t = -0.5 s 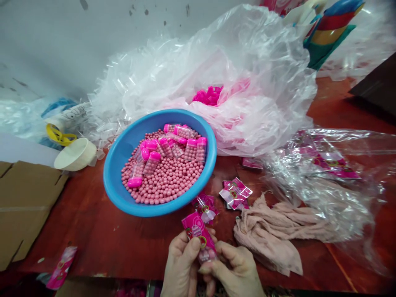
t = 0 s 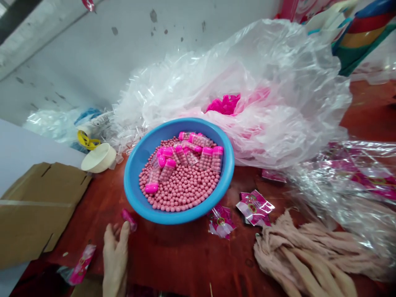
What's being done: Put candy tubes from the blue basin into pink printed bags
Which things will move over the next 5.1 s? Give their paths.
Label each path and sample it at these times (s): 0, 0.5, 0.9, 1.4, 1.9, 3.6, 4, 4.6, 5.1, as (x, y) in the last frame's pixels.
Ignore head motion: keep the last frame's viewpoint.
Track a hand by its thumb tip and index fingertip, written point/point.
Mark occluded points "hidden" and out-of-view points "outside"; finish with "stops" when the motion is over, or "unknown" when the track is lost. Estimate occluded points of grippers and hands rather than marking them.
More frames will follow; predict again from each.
pink printed bag with candy tube: (129, 219) (121, 216) stops
empty pink printed bag: (222, 222) (222, 222) (222, 222) (220, 215) (219, 219) (135, 220) (115, 215) (134, 204) (144, 207)
candy tube with pink cap: (167, 171) (167, 171) (167, 171) (167, 171) (167, 171) (167, 171) (168, 171) (140, 186) (140, 186)
left hand: (129, 220)/(124, 219) (268, 265)/(277, 247) (211, 228)/(215, 218) (221, 238)/(229, 237) (221, 222)/(225, 225) (128, 216)/(138, 212) (102, 213)/(118, 209) (129, 200)/(133, 197) (137, 201)/(142, 205)

